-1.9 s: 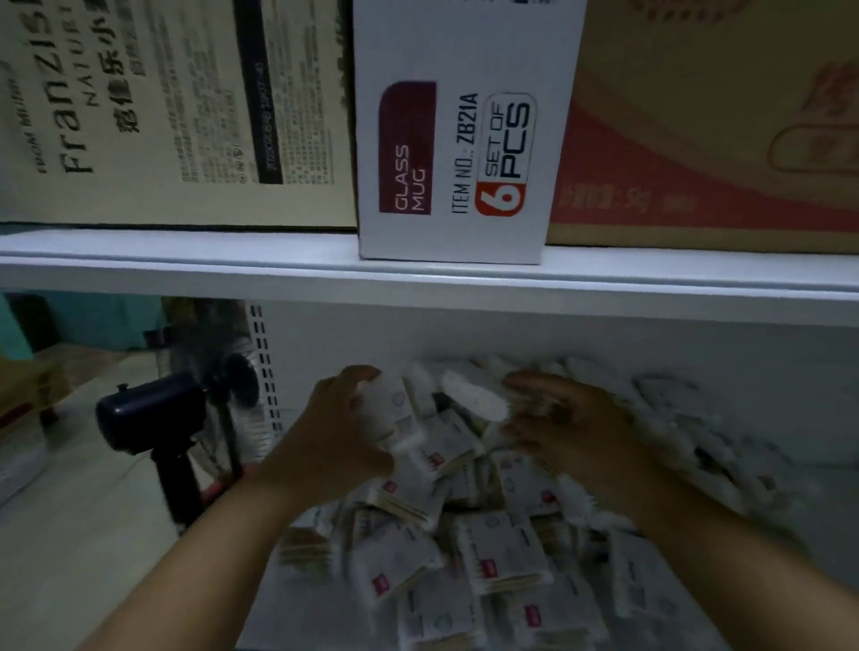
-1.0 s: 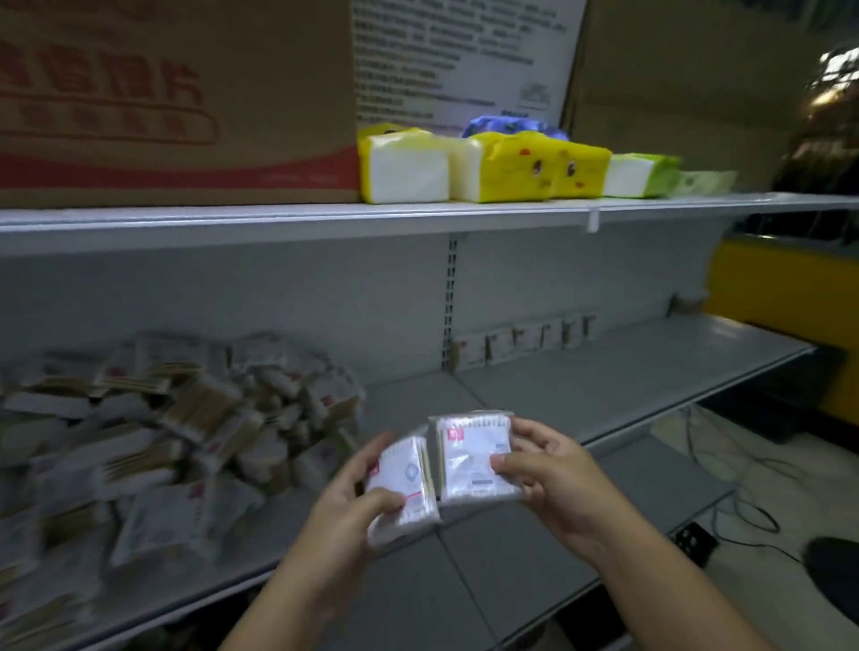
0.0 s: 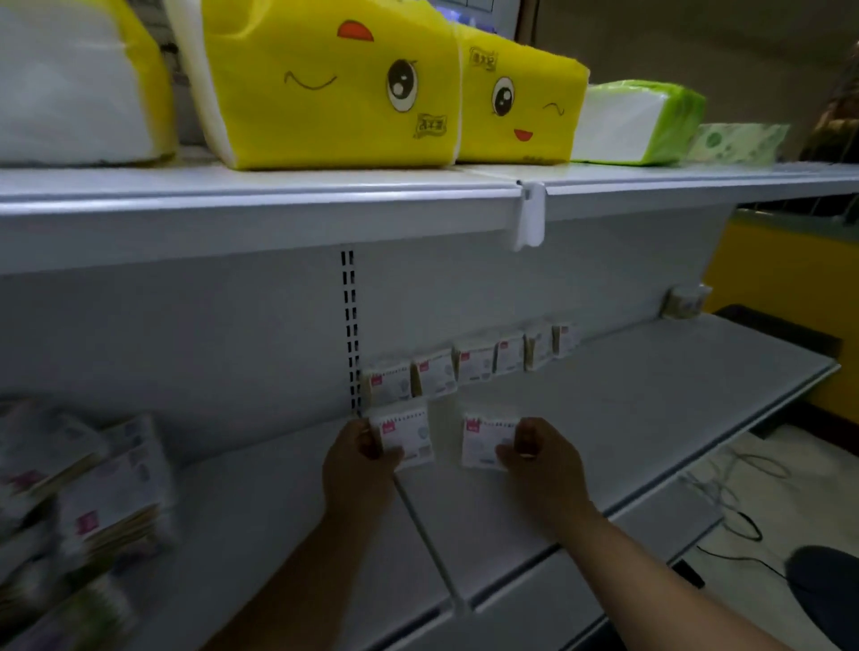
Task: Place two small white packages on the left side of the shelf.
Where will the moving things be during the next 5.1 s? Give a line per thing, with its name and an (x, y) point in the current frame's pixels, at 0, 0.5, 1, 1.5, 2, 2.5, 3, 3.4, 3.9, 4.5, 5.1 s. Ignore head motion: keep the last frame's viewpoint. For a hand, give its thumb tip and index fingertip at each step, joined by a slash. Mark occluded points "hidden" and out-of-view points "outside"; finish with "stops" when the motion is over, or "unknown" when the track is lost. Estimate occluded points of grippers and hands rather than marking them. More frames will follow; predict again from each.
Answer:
small white cotton swab package: (404, 435) (386, 397) (395, 391) stops
small white cotton swab package: (489, 442) (439, 381) stops
small white cotton swab package: hidden hidden hidden hidden outside outside outside outside outside (549, 622) (591, 474)
small white cotton swab package: hidden hidden hidden hidden outside outside outside outside outside (398, 614) (487, 463)
left hand: (401, 450)/(388, 426) (391, 406)/(353, 380) (402, 407)/(387, 373) (216, 542)/(180, 457) outside outside outside outside outside outside/(402, 596) (487, 478)/(480, 455)
right hand: (500, 447)/(510, 441) (448, 382)/(451, 374) (447, 384)/(460, 378) (380, 442)/(389, 447) (72, 619)/(50, 523) outside/(45, 417) outside/(78, 394) outside (34, 439)/(39, 423) (543, 575)/(541, 567) (595, 453)/(620, 476)

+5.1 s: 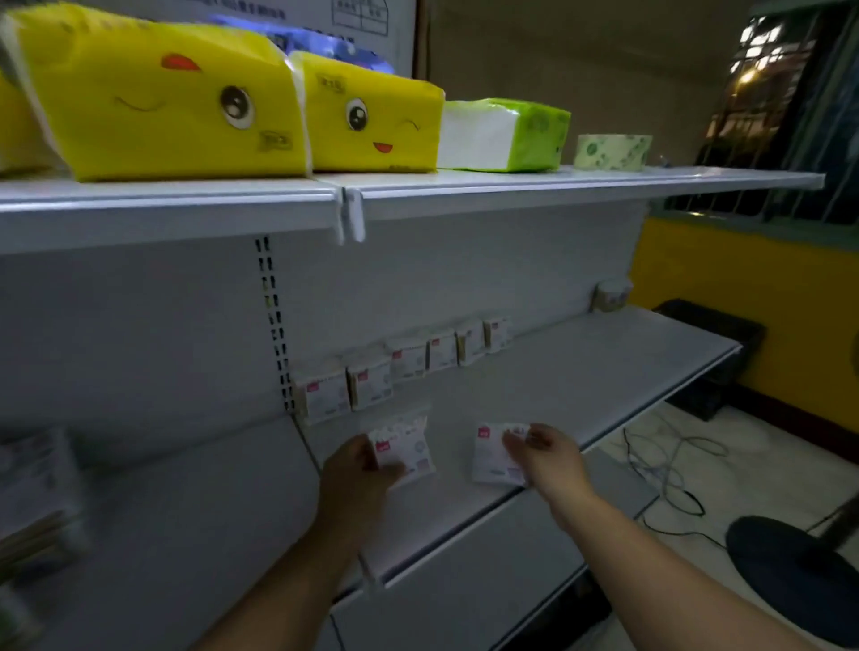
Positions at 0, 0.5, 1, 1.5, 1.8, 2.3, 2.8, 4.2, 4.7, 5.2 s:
small white cotton swab package: (499, 454) (472, 373) (453, 355) stops
small white cotton swab package: (401, 450) (427, 382) (425, 363) (414, 363) stops
left hand: (405, 465)/(397, 444) (423, 395)/(408, 373) (433, 382)/(429, 382) (429, 389)/(423, 374) (425, 392)/(422, 376) (434, 440)/(429, 428) outside outside unknown
right hand: (508, 435)/(526, 453) (474, 371)/(482, 364) (456, 356)/(459, 332) (453, 370)/(457, 367) (453, 368)/(454, 368) (461, 382)/(468, 388) (221, 536)/(194, 476) outside outside outside

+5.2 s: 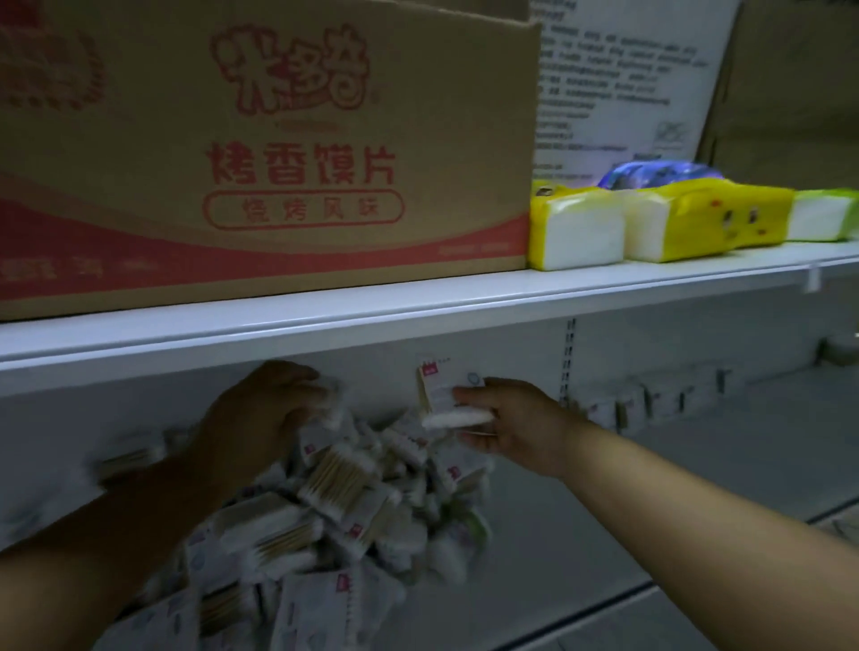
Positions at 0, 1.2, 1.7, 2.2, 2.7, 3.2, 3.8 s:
small white cotton swab package: (326, 403) (701, 448) (713, 425) (726, 385) (716, 387) stops
small white cotton swab package: (451, 393) (809, 423) (778, 409) (741, 384) stops
left hand: (319, 409)/(328, 394) (700, 452)/(693, 441) (708, 431)/(704, 423) (720, 398)/(706, 381) (710, 400)/(694, 377) (729, 394)/(698, 362) (641, 498)/(581, 450)
right hand: (451, 389)/(444, 386) (798, 427)/(797, 419) (775, 422)/(793, 423) (745, 390)/(740, 381) (735, 389)/(733, 377) (777, 365)/(775, 379) (661, 474)/(619, 434)

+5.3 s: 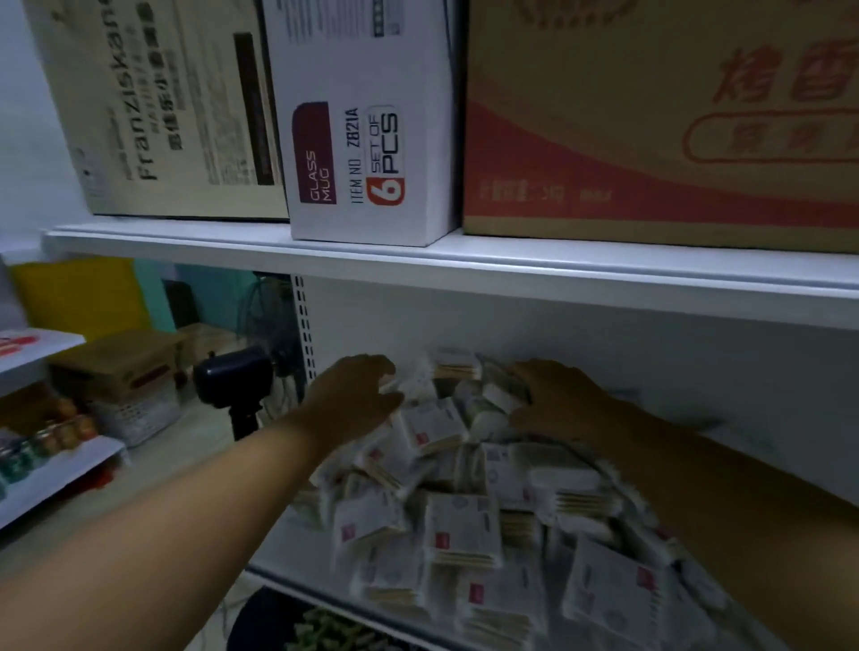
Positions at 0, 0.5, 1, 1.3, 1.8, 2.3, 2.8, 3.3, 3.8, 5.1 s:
small white cotton swab package: (408, 385) (451, 366) (516, 369) (767, 497) outside outside outside outside outside outside
small white cotton swab package: (502, 389) (529, 350) (650, 405) outside outside outside outside outside outside outside
left hand: (400, 386)/(391, 367) (448, 355)/(420, 362) (501, 378)/(512, 365) (745, 524)/(758, 508) outside outside outside outside outside outside/(801, 569)
right hand: (499, 416)/(504, 374) (547, 359)/(540, 352) (672, 428)/(651, 402) outside outside outside outside outside outside outside

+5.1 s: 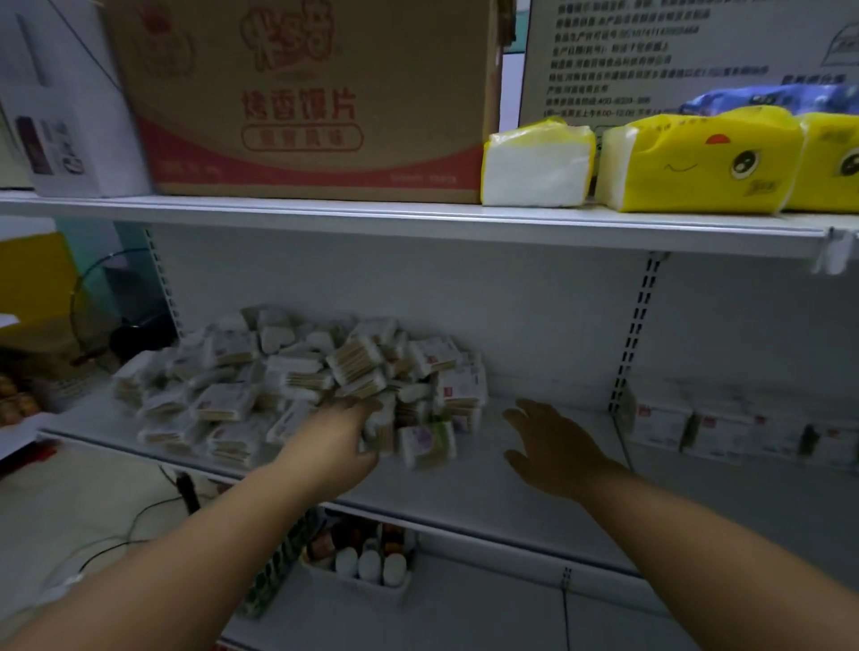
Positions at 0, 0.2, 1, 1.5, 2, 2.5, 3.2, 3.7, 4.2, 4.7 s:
small white cotton swab package: (434, 354) (434, 354) (442, 328) (574, 442) (718, 471) (780, 439) (771, 435) stops
small white cotton swab package: (460, 385) (460, 385) (464, 373) (650, 487) (831, 507) (840, 459) (839, 446) stops
left hand: (384, 436)/(385, 393) (396, 393)/(396, 353) (422, 345)/(429, 306) (556, 464)/(579, 418) (715, 461)/(715, 424) (782, 418)/(776, 394) (856, 462)/(848, 405) (844, 460)/(846, 396) (673, 397)/(658, 347) (340, 460)/(329, 410)
right hand: (504, 445)/(503, 404) (470, 410)/(475, 372) (463, 372)/(493, 363) (645, 481)/(661, 494) (827, 504)/(852, 507) (853, 463)/outside outside outside (724, 423)/(706, 381) (457, 451)/(446, 402)

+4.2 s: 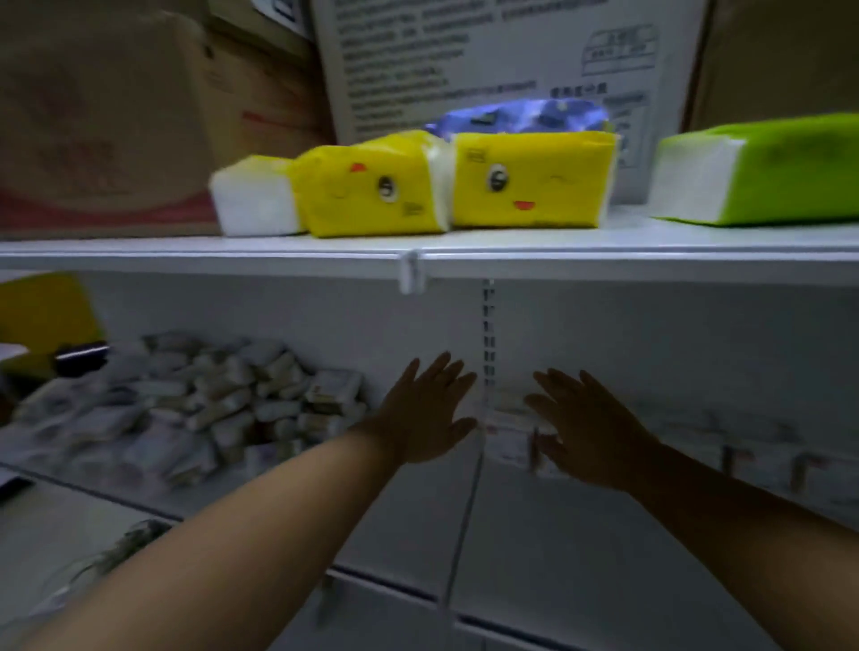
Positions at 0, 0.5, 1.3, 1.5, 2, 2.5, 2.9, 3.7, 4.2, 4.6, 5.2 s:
small white cotton swab package: hidden (112, 394) (143, 379) (152, 380) (130, 328) (221, 401) (402, 578) (775, 518) (769, 476) stops
small white cotton swab package: hidden (257, 353) (257, 353) (250, 356) (251, 327) (298, 411) (540, 638) outside (846, 488) (844, 479) outside
left hand: (473, 412)/(472, 361) (136, 482)/(147, 433) (143, 397)/(159, 362) (154, 403)/(182, 372) (142, 316)/(135, 326) (235, 379)/(237, 385) (388, 549)/(417, 549) (768, 496)/(769, 462) (740, 480)/(748, 431) (745, 471)/(748, 409) (383, 502)/(377, 435)
right hand: (533, 438)/(526, 394) (260, 471)/(264, 422) (256, 348)/(265, 356) (239, 350)/(268, 359) (243, 320)/(262, 322) (296, 423)/(308, 406) outside/(548, 622) outside (841, 508)/outside (824, 500)/(840, 448) (561, 481)/(540, 426)

